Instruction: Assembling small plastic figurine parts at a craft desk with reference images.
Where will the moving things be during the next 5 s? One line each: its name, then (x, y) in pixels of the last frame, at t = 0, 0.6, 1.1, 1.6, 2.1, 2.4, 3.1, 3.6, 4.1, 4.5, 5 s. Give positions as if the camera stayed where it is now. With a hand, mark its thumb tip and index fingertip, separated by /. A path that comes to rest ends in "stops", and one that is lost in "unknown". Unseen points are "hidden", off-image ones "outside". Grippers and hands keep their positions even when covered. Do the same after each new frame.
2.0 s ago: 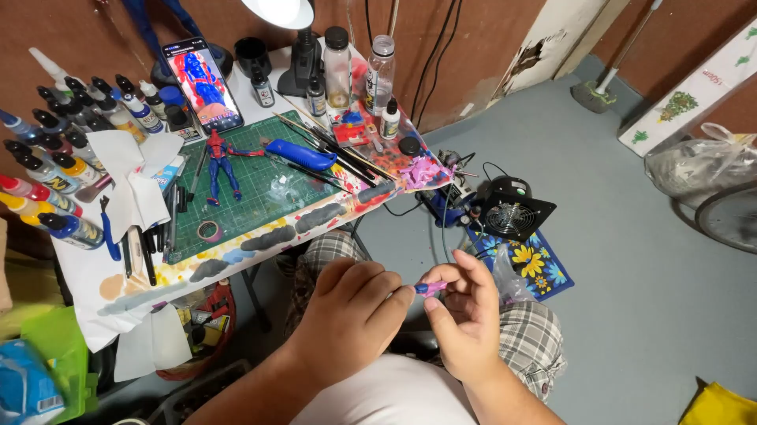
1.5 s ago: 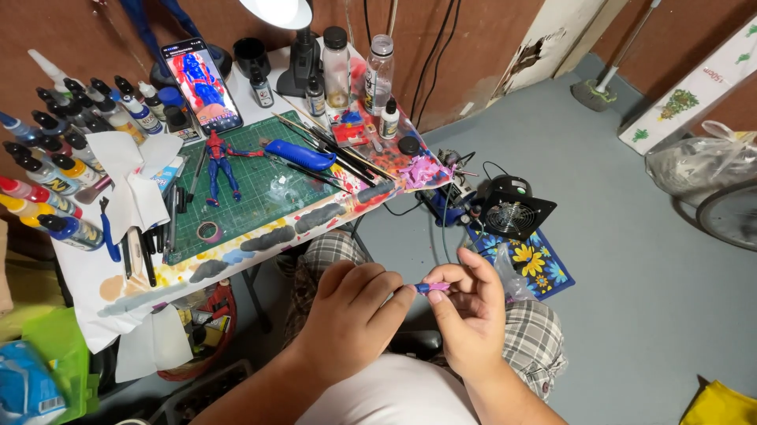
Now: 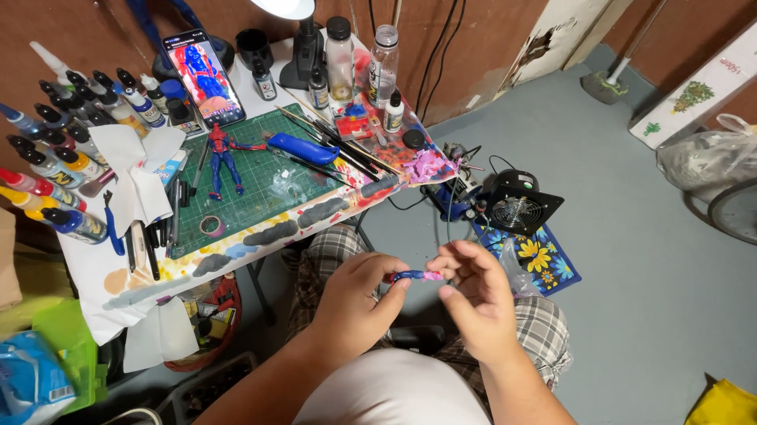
right hand: (445, 288)/(459, 248) (444, 278)/(457, 257) (440, 275)/(442, 271) (440, 273)/(440, 267) (434, 269)/(437, 265) (435, 270)/(439, 267) (448, 271)/(452, 269) (438, 269)/(445, 266) stops

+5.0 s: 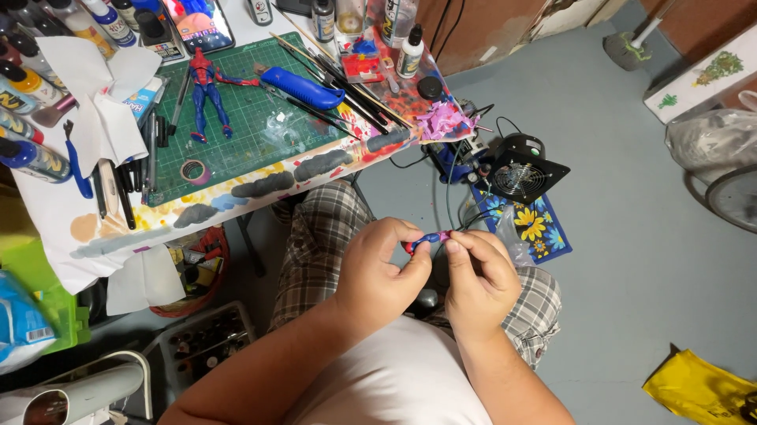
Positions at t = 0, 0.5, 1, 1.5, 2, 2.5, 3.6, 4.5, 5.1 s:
left hand: (418, 241)/(418, 234) (418, 241)/(418, 236) (419, 242)/(418, 237) (423, 244)/(422, 239) (427, 245)/(426, 242) (425, 244)/(423, 239) (431, 243)/(433, 237) stops
right hand: (449, 237)/(455, 236) (448, 237)/(453, 236) (448, 237)/(453, 237) (449, 238)/(455, 237) (448, 239)/(460, 236) (466, 242)/(486, 227) (450, 250)/(453, 246) stops

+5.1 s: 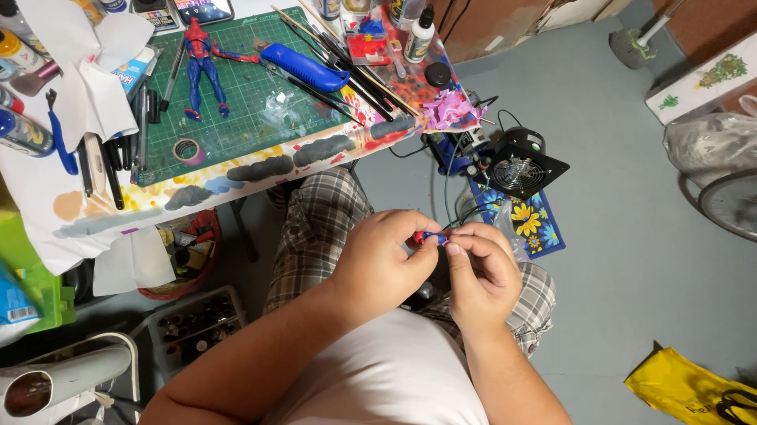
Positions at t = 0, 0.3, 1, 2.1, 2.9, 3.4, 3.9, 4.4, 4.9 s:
red and blue figurine arm: (432, 238) (431, 237) (438, 246) (457, 264) (449, 263) (446, 254) (446, 247) stops
left hand: (435, 235)/(436, 226) (434, 236)/(435, 227) (439, 239)/(447, 236) (457, 261)/(466, 259) (446, 257)/(454, 255) (441, 254)/(446, 250) (443, 246)/(451, 235) (442, 242)/(443, 230) (438, 243)/(439, 235)
right hand: (451, 239)/(455, 239) (449, 240)/(453, 241) (453, 243)/(461, 244) (466, 260)/(469, 258) (470, 268)/(471, 265) (459, 261)/(466, 257) (458, 255)/(459, 255) stops

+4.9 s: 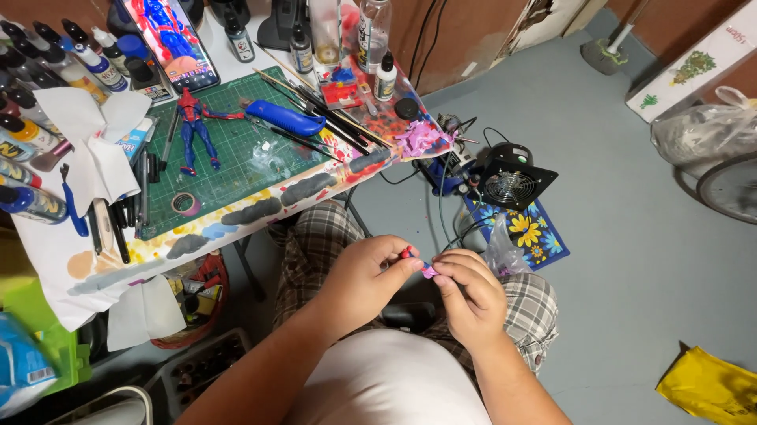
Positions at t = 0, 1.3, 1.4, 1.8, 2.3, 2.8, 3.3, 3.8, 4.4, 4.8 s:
red and blue figurine arm: (421, 263) (227, 191) (229, 191) (231, 192) (232, 192) (237, 192) (334, 219) (357, 243) (370, 251) (373, 259)
left hand: (416, 261)/(417, 254) (221, 193)/(214, 178) (222, 193)/(214, 179) (224, 192)/(217, 178) (223, 193)/(218, 179) (228, 195)/(223, 179) (320, 225)/(319, 221) (346, 247)/(344, 246) (360, 261)/(355, 255) (362, 271)/(348, 265)
right hand: (437, 273)/(436, 267) (414, 275)/(410, 271) (414, 276)/(410, 271) (414, 275)/(410, 272) (414, 276)/(410, 272) (414, 276)/(409, 273) (405, 264)/(405, 253) (378, 262)/(379, 243) (384, 260)/(387, 259) (393, 264)/(397, 268)

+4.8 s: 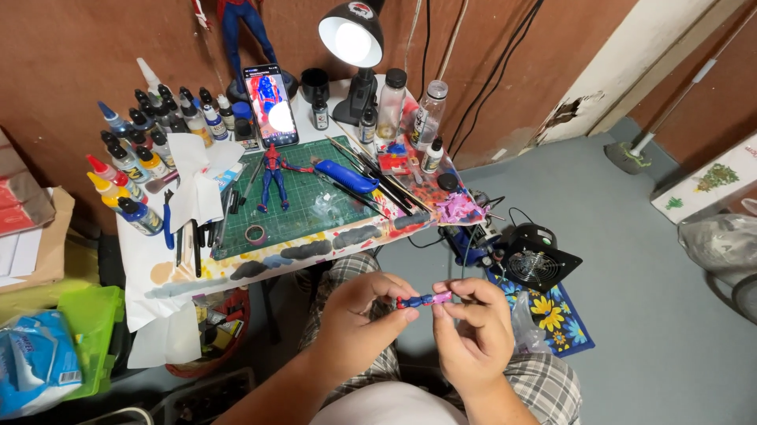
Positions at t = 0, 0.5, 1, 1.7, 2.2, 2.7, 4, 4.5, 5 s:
red and blue figurine arm: (423, 300) (425, 303) (424, 305) (427, 306) (432, 313) (434, 314) (429, 296) stops
left hand: (413, 309)/(403, 301) (417, 313)/(405, 306) (419, 316)/(410, 309) (421, 316)/(409, 311) (427, 326)/(411, 317) (428, 328)/(411, 318) (412, 284)/(412, 305) (409, 282)/(412, 319) (409, 291)/(418, 311)
right hand: (439, 307)/(444, 310) (439, 311)/(439, 309) (442, 316)/(436, 305) (441, 314)/(442, 311) (444, 321)/(451, 325) (454, 328)/(474, 311) (452, 295)/(444, 289) (448, 288)/(444, 287) (447, 294)/(445, 286)

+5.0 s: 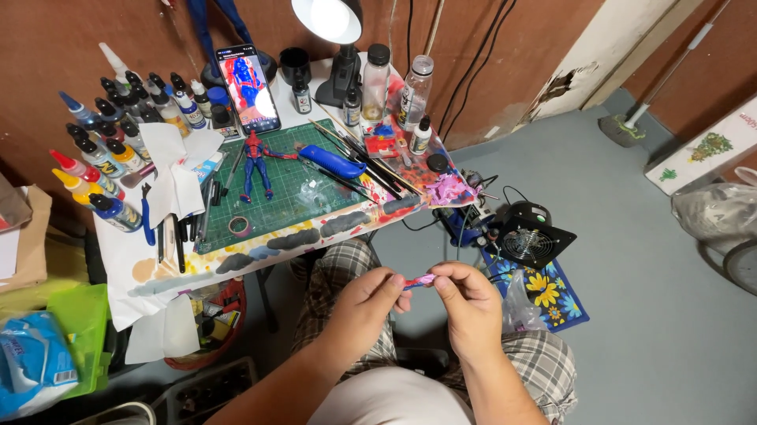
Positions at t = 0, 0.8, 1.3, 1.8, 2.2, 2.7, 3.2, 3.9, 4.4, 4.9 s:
red and blue figurine arm: (418, 282) (275, 208) (272, 203) (272, 203) (272, 203) (272, 203) (272, 203) (272, 203) (274, 200) (306, 213)
pink masking tape roll: (238, 226) (236, 227) (235, 227) (376, 289) (397, 307) (382, 314) hidden hidden hidden (239, 216)
small piece of pink tape: hidden hidden hidden hidden hidden hidden hidden hidden (392, 304) (400, 290)
left hand: (399, 278)/(409, 298) (271, 215)/(266, 215) (246, 238)/(239, 234) (366, 291)/(369, 298) (389, 307)/(394, 312) (387, 309)/(369, 318) (379, 308)/(368, 322) (273, 245)/(283, 256) (274, 215)/(259, 210) (302, 223)/(303, 225)
right hand: (438, 279)/(436, 271) (417, 291)/(412, 283) (415, 301)/(409, 295) (392, 296)/(390, 275) (403, 312)/(396, 294) (406, 306)/(403, 312) (393, 309)/(387, 306) (395, 326)/(387, 323) (400, 308)/(398, 307) (406, 292)/(405, 290)

